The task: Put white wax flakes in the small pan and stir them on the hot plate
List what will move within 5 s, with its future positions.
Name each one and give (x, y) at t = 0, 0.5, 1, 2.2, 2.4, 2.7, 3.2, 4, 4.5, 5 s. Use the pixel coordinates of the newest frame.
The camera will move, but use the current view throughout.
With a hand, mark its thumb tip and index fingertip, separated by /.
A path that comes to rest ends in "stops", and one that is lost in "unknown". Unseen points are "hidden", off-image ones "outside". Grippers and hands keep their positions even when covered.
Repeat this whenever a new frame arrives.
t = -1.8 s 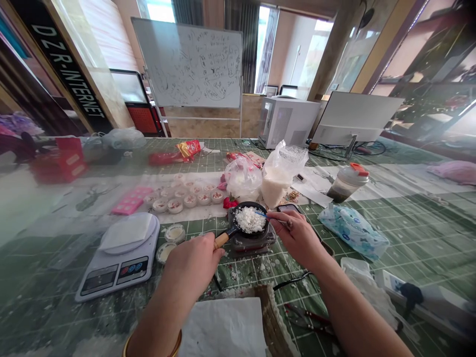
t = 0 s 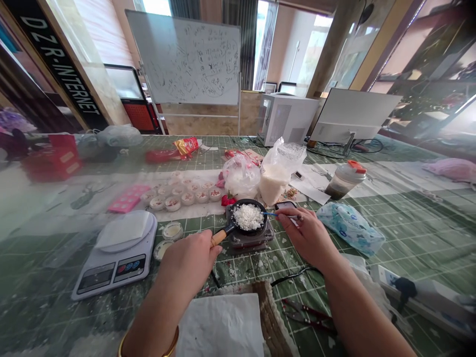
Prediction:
thin blue stirring tool: (275, 212) (269, 214) (263, 217) (268, 217) (265, 216) (259, 222) (264, 223) (260, 222) (268, 220) (270, 223)
right hand: (284, 218)/(276, 215) (279, 219)/(270, 214) (269, 222)/(261, 216) (275, 222)/(268, 217) (272, 223)/(265, 218) (270, 232)/(261, 225) (274, 230)/(265, 225) (268, 230)/(260, 225) (275, 228)/(267, 221) (280, 227)/(273, 224)

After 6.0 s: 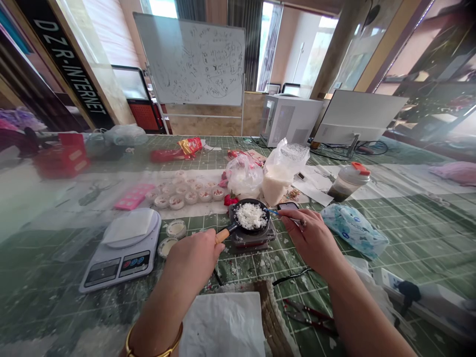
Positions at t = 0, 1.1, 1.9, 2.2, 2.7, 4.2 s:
thin blue stirring tool: (277, 213) (264, 218) (270, 219) (262, 221) (264, 215) (256, 214)
right hand: (285, 221)/(279, 216) (271, 226)/(262, 221) (279, 225)/(270, 222) (270, 228)/(261, 222) (272, 223)/(265, 217) (262, 222)/(254, 215)

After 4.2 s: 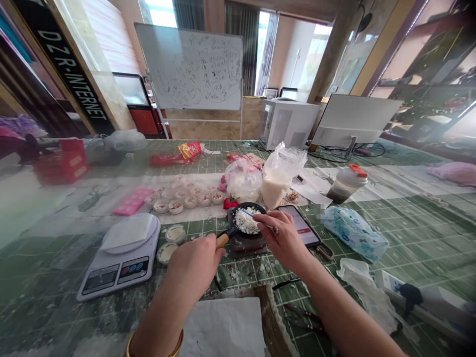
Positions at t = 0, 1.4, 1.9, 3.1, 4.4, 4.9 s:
thin blue stirring tool: (254, 218) (274, 223) (268, 222) (276, 216) (271, 227) (275, 221)
right hand: (261, 226)/(253, 218) (280, 229)/(272, 224) (274, 230)/(266, 225) (280, 223)/(273, 218) (279, 230)/(271, 230) (281, 227)/(274, 225)

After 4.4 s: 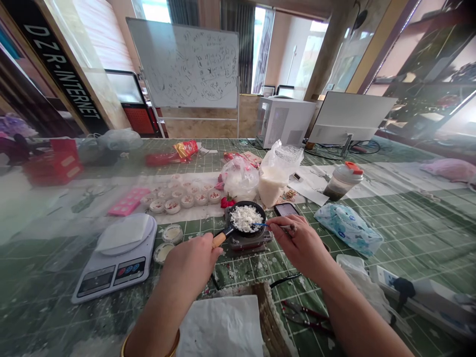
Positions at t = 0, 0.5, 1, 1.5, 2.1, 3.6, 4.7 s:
thin blue stirring tool: (267, 225) (271, 220) (269, 216) (264, 214) (250, 221) (253, 228) (264, 220)
right hand: (275, 228)/(268, 228) (278, 225)/(271, 223) (276, 221)/(268, 216) (267, 216)/(259, 212) (256, 230)/(247, 223) (260, 244)/(252, 237) (270, 228)/(262, 222)

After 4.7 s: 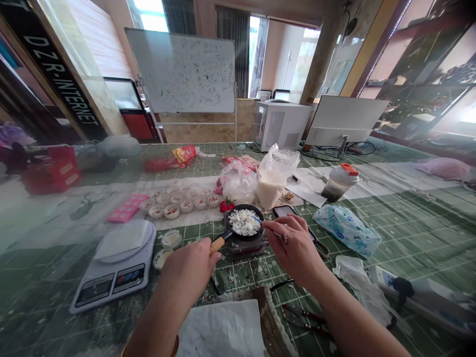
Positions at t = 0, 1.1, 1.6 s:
right hand: (268, 231)/(260, 226) (265, 236)/(258, 230) (264, 242)/(254, 234)

